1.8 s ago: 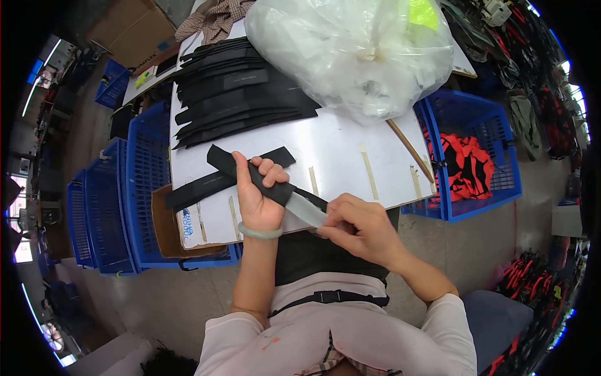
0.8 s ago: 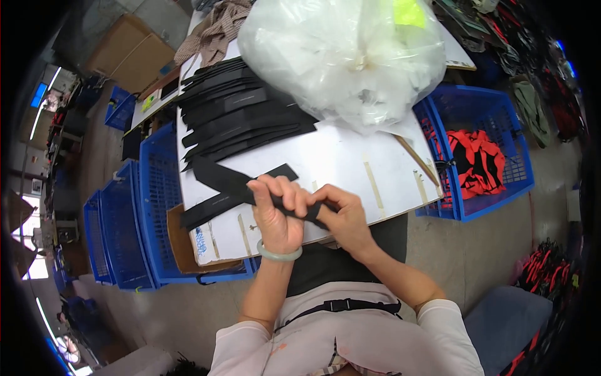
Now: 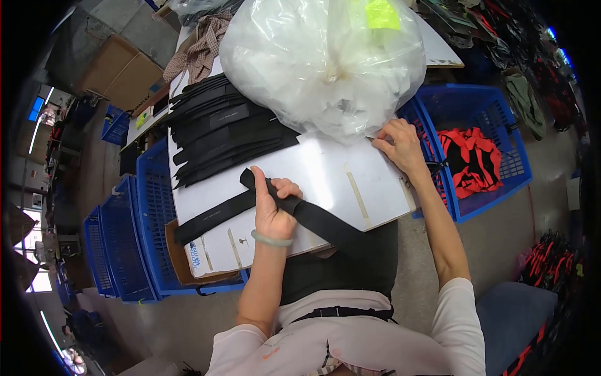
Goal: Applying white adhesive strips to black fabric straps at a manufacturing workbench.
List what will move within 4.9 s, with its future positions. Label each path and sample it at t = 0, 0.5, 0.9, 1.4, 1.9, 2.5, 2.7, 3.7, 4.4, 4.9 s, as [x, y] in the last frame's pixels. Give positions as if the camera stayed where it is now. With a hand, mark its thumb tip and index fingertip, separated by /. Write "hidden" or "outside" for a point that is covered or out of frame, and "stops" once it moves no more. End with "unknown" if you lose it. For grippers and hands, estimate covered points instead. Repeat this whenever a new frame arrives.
black fabric strap: [300, 211] [286, 204] [283, 213] [271, 204] [299, 213] [293, 197] [292, 195] [280, 197] [288, 213] [276, 211]
translucent white strip: [373, 137] [367, 138] [370, 170] [329, 203] [354, 219] [353, 228] [353, 223] [337, 218] [318, 214] [306, 221]
left hand: [251, 168]/[270, 186] [231, 163]/[265, 169] [229, 165]/[260, 173] [244, 189]/[273, 197] [334, 239]/[319, 200] [297, 194]/[308, 191] [294, 196]/[306, 191] [285, 177]/[289, 186] [325, 222]/[319, 203] [313, 216]/[306, 209]
right hand: [378, 145]/[384, 141] [375, 143]/[380, 141] [375, 175]/[374, 162] [312, 213]/[310, 214] [326, 229]/[329, 220] [328, 233]/[341, 228] [329, 230]/[340, 228] [314, 226]/[323, 201] [317, 225]/[307, 165] [315, 239]/[293, 178]

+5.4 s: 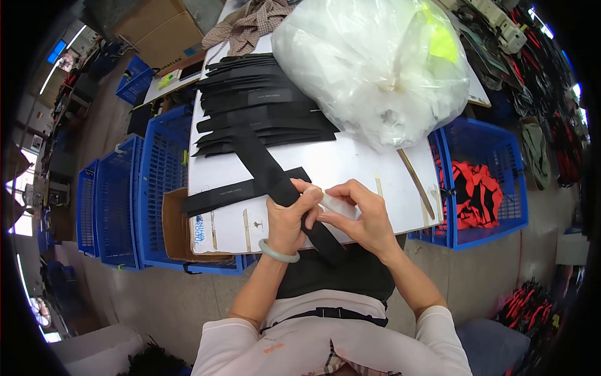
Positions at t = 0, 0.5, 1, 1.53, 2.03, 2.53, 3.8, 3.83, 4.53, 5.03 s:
black fabric strap: [285, 194] [292, 213] [287, 208] [295, 210] [294, 208] [315, 220] [348, 221] [348, 222] [348, 222] [353, 222]
translucent white strip: [336, 205] [325, 225] [325, 225] [318, 227] hidden hidden hidden hidden hidden hidden
left hand: [319, 193]/[316, 194] [259, 166]/[280, 186] [254, 172]/[278, 187] [261, 172]/[285, 189] [255, 174]/[283, 187] [361, 240]/[338, 235] [349, 256]/[366, 223] [351, 255]/[368, 223] [360, 247]/[377, 222] [365, 242]/[379, 223]
right hand: [326, 212]/[337, 201] [324, 235]/[339, 227] [339, 238]/[350, 231] [326, 233]/[332, 228] [318, 242]/[318, 227] [341, 251]/[343, 247] [389, 239]/[391, 223] stops

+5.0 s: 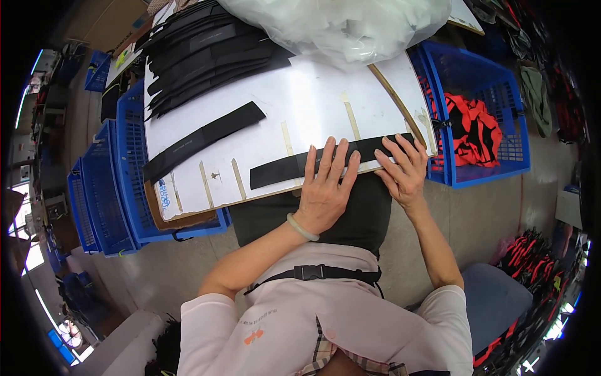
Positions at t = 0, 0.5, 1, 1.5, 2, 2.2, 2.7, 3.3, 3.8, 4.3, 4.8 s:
black fabric strap: [333, 158] [334, 157] [328, 160] [328, 160] [328, 159] [322, 175] [203, 137] [193, 146] stops
black fabric strap: hidden hidden hidden hidden hidden hidden [199, 85] [188, 117] [276, 107] [293, 98] [262, 104]
left hand: [344, 180]/[356, 155] [346, 182]/[356, 157] [356, 183]/[362, 153] [351, 187]/[358, 157] [353, 175]/[359, 155] [333, 181]/[340, 159] [198, 153]/[192, 138] [171, 123]/[180, 99] [255, 76]/[274, 76] [278, 63]/[291, 72] [240, 75]/[258, 85]

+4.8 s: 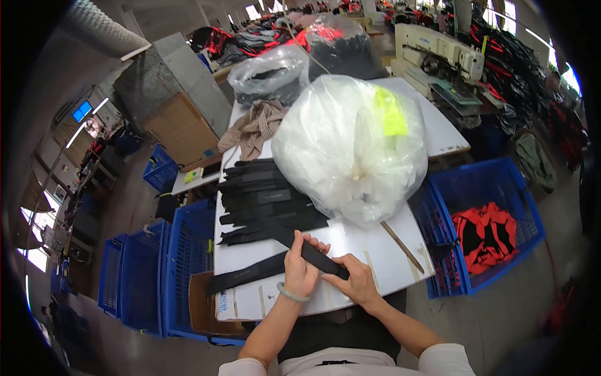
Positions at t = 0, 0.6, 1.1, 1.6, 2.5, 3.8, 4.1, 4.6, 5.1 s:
black fabric strap: [310, 253] [313, 279] [330, 268] [316, 278] [329, 272] [312, 283] [311, 280] [301, 273] [298, 275]
translucent white strip: hidden [369, 197] [359, 254] [338, 275] [348, 271] [336, 300] [330, 300] [336, 295] [322, 289]
left hand: [296, 232]/[307, 240] [309, 254]/[313, 269] [345, 260]/[349, 246] [337, 280]/[335, 266] [352, 284]/[342, 279] [299, 251]/[309, 262] [296, 253]/[309, 262] [285, 254]/[302, 265] [279, 250]/[293, 262]
right hand: [326, 277]/[336, 263] [373, 191]/[378, 192] [375, 256]/[378, 246] [353, 278]/[355, 277] [350, 279]/[356, 282] [345, 306]/[350, 303] [340, 305]/[348, 300] [333, 298]/[343, 294] [334, 298]/[335, 292]

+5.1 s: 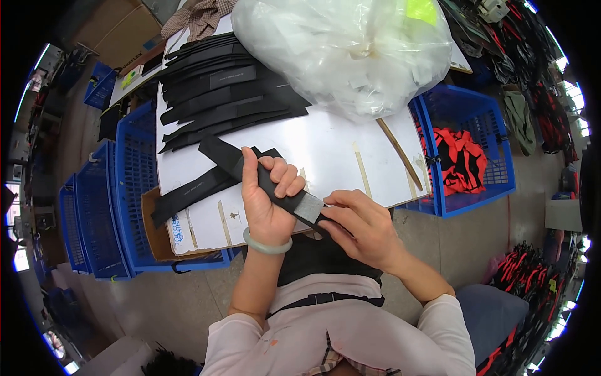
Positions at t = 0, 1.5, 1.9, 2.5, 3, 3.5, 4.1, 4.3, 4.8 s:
black fabric strap: [275, 189] [321, 187] [335, 188] [345, 193] [342, 195] [339, 197] [335, 198] [336, 198] [331, 198]
left hand: [242, 151]/[265, 168] [303, 202]/[309, 192] [325, 230]/[320, 211] [338, 224]/[354, 195] [347, 220]/[360, 193] [348, 216]/[361, 195] [354, 220]/[361, 196] stops
right hand: [325, 220]/[329, 212] [364, 187]/[365, 180] [376, 197]/[377, 190] [376, 211]/[377, 198] [376, 209]/[375, 197] [377, 209]/[376, 197] [301, 213]/[296, 200] [289, 208]/[290, 201] [282, 209]/[288, 204]

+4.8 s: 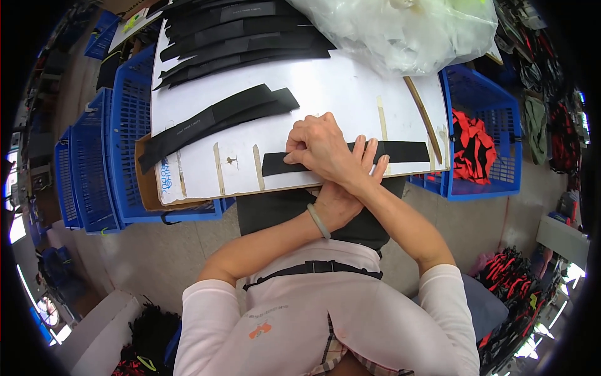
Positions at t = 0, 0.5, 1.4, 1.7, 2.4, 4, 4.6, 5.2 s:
black fabric strap: [347, 154] [349, 152] [211, 123] [229, 118] [215, 120] stops
black fabric strap: hidden hidden [232, 60] [235, 56] [254, 94] [322, 95] [327, 86] [312, 120]
left hand: [371, 182]/[384, 157] [368, 187]/[385, 162] [207, 135]/[205, 109] [227, 131]/[220, 109] [272, 88]/[287, 83] [303, 60]/[321, 75] [318, 47]/[321, 80] [304, 77]/[309, 107]
right hand: [289, 159]/[298, 154] [287, 159]/[295, 155] [366, 110]/[363, 111] [253, 54]/[252, 44] [317, 127]/[326, 128] [349, 125]/[354, 117] [342, 119]/[352, 108] [382, 42]/[394, 35]

